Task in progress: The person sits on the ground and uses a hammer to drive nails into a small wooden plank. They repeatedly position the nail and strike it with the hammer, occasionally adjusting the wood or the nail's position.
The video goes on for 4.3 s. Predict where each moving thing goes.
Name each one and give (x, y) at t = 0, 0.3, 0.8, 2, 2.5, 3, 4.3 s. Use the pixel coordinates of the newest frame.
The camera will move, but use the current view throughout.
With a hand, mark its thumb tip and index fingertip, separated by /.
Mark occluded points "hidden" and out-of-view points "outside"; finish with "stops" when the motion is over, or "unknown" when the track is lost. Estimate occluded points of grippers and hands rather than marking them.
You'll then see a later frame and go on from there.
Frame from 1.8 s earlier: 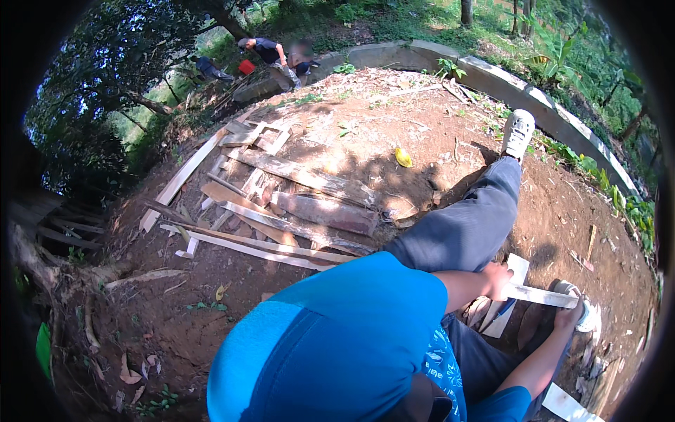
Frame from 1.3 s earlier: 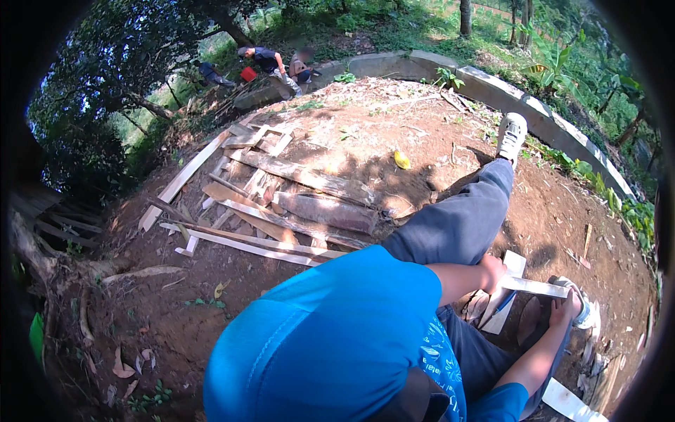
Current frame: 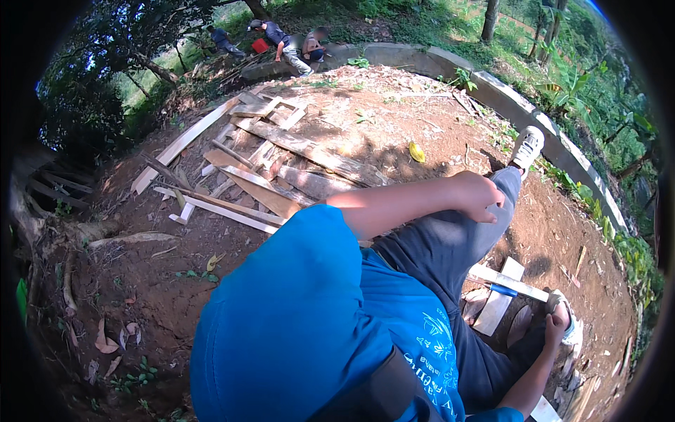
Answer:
left hand: (492, 224)/(498, 207) (430, 204)/(433, 187) (382, 200)/(384, 185) (360, 192)/(359, 181) (349, 196)/(346, 186) (336, 196)/(333, 189) (336, 196)/(331, 195)
right hand: (551, 317)/(556, 317) (558, 333)/(559, 339) (565, 325)/(560, 339) (552, 324)/(562, 332) (555, 323)/(562, 332) (559, 319)/(565, 330) (560, 321)/(561, 334)

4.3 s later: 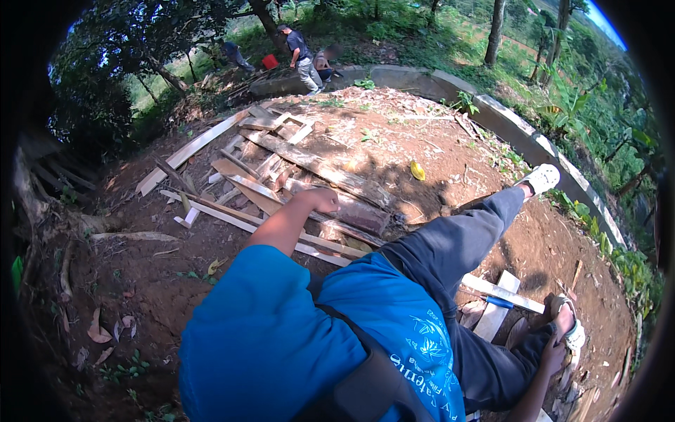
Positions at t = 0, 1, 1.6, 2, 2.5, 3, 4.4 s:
left hand: (339, 209)/(334, 208) (327, 219)/(320, 220) (363, 249)/(364, 240) (350, 251)/(350, 244) (361, 250)/(363, 243) (352, 236)/(351, 232) (357, 249)/(361, 240)

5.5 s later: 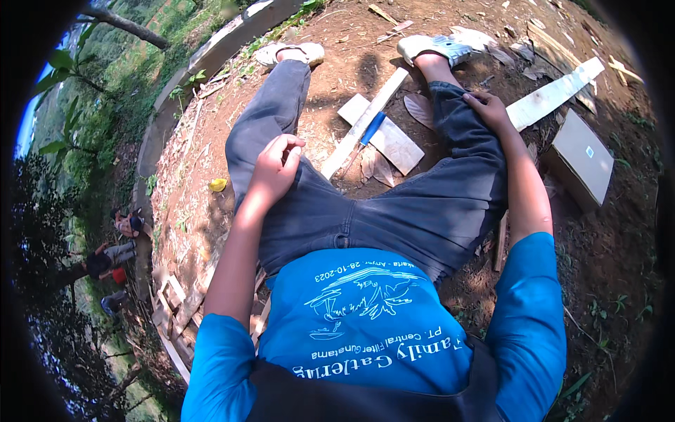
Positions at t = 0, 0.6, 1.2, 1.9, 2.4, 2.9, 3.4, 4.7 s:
blue-handled chisel: (366, 137) (366, 137) (368, 134) (334, 105) (263, 200) (353, 202) (365, 117) (349, 117)
claw hammer with wooden handle: hidden hidden (499, 183) (500, 200) (549, 175) (462, 136) (495, 156) (469, 151)
left hand: (301, 149)/(301, 146) (360, 152)/(353, 131) (366, 149)/(365, 127) (343, 118)/(340, 110) (283, 213)/(267, 184) (364, 222)/(357, 188) (380, 131)/(373, 112) (365, 118)/(361, 121)
right hand: (468, 98)/(470, 98) (465, 99)/(469, 97) (517, 166)/(514, 159) (494, 199)/(507, 197) (524, 138)/(522, 128) (432, 139)/(430, 101) (486, 131)/(478, 134) (466, 128)/(458, 133)

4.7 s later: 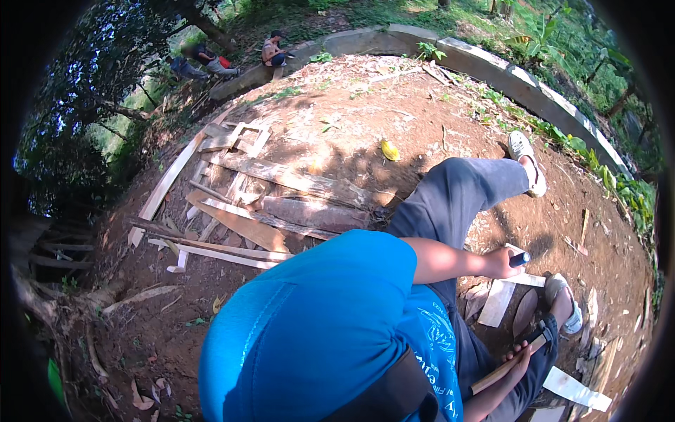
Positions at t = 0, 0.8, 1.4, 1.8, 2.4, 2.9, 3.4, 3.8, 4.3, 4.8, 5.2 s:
blue-handled chisel: (514, 262) (474, 263) (484, 265) (492, 260) (486, 255) (500, 254) (538, 263) (533, 266) (532, 271) (532, 274) (530, 280)
claw hammer with wooden handle: (517, 359) (515, 357) (510, 374) (503, 375) (517, 385) (524, 356) (520, 352) (517, 349) (515, 349) (510, 352) (572, 342)
left hand: (517, 275)/(513, 270) (469, 273)/(473, 263) (480, 273)/(480, 262) (488, 274)/(489, 261) (478, 269)/(487, 263) (499, 270)/(500, 261) (543, 276)/(539, 273) (534, 277)/(531, 275) (535, 285)/(526, 278) (532, 290)/(525, 283) (530, 292)/(524, 287)
right hand: (532, 348)/(526, 343) (529, 345)/(519, 340) (525, 362)/(513, 356) (516, 363)/(504, 360) (531, 374)/(526, 362) (533, 341)/(522, 339) (527, 337)/(517, 338) (523, 335)/(514, 336) (521, 337)/(511, 337) (521, 339)/(525, 334) (568, 332)/(591, 325)

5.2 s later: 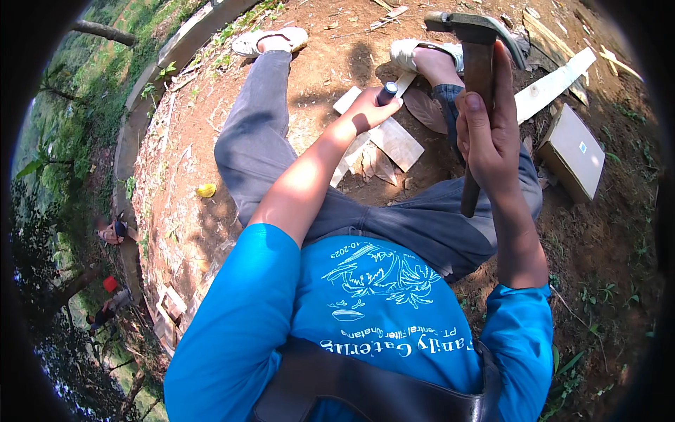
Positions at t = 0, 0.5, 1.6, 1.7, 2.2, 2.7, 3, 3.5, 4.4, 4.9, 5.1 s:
blue-handled chisel: (384, 98) (384, 101) (384, 106) (377, 106) (404, 180) (365, 96) (371, 100) (375, 105) (389, 112) (385, 110) (403, 113)
claw hammer with wooden handle: (478, 100) (438, 125) (430, 147) (462, 108) (485, 158) (490, 173) (489, 170) (478, 165) (503, 151) (448, 148) (497, 170)
left hand: (399, 103)/(390, 108) (400, 106)/(389, 110) (399, 110)/(390, 114) (394, 110)/(385, 114) (406, 182)/(402, 180) (387, 95)/(379, 107) (391, 103)/(381, 112) (396, 111)/(385, 114) (407, 118)/(394, 122) (401, 114)/(394, 118) (414, 120)/(405, 119)
right hand: (459, 100)/(473, 56) (430, 115)/(445, 68) (413, 133)/(419, 92) (438, 115)/(466, 67) (480, 151)/(510, 114) (488, 167)/(513, 133) (485, 167)/(511, 132) (473, 164)/(499, 127) (487, 150)/(540, 110) (437, 145)/(456, 103) (499, 132)/(492, 118)

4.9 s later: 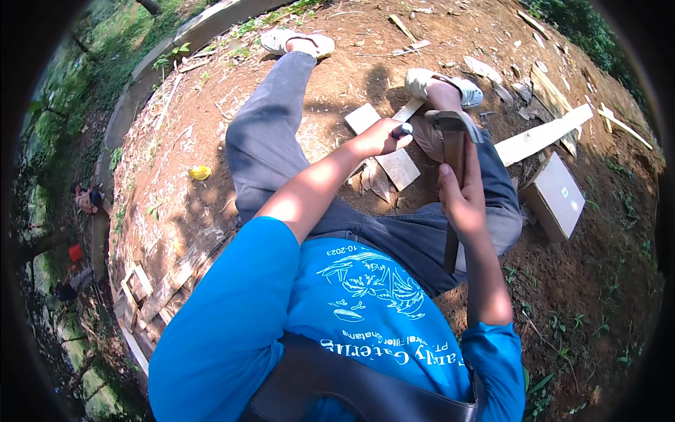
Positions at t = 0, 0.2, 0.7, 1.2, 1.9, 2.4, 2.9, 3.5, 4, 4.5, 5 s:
blue-handled chisel: (398, 133) (413, 139) (409, 138) (409, 176) (400, 146) (403, 137) (386, 113) (383, 122) (383, 124) (389, 135) (394, 142)
claw hammer with wooden handle: (454, 174) (494, 198) (463, 174) (461, 175) (453, 185) (451, 192) (444, 192) (445, 185) (445, 178) (441, 181) (475, 173)
left hand: (412, 140)/(404, 142) (422, 147)/(414, 145) (421, 142)/(411, 140) (404, 187)/(408, 182) (416, 151)/(412, 152) (416, 145)/(406, 133) (399, 122)/(398, 117) (396, 133)/(397, 129) (393, 137)/(394, 133) (397, 147)/(398, 144) (397, 151)/(397, 151)
right hand: (445, 169)/(467, 138) (502, 166)/(497, 155) (468, 140)/(464, 135) (468, 145)/(464, 141) (463, 147)/(452, 144) (462, 158)/(452, 153) (448, 160)/(445, 157) (445, 150)/(439, 152) (443, 145)/(437, 150) (442, 145)/(435, 150) (483, 148)/(466, 130)

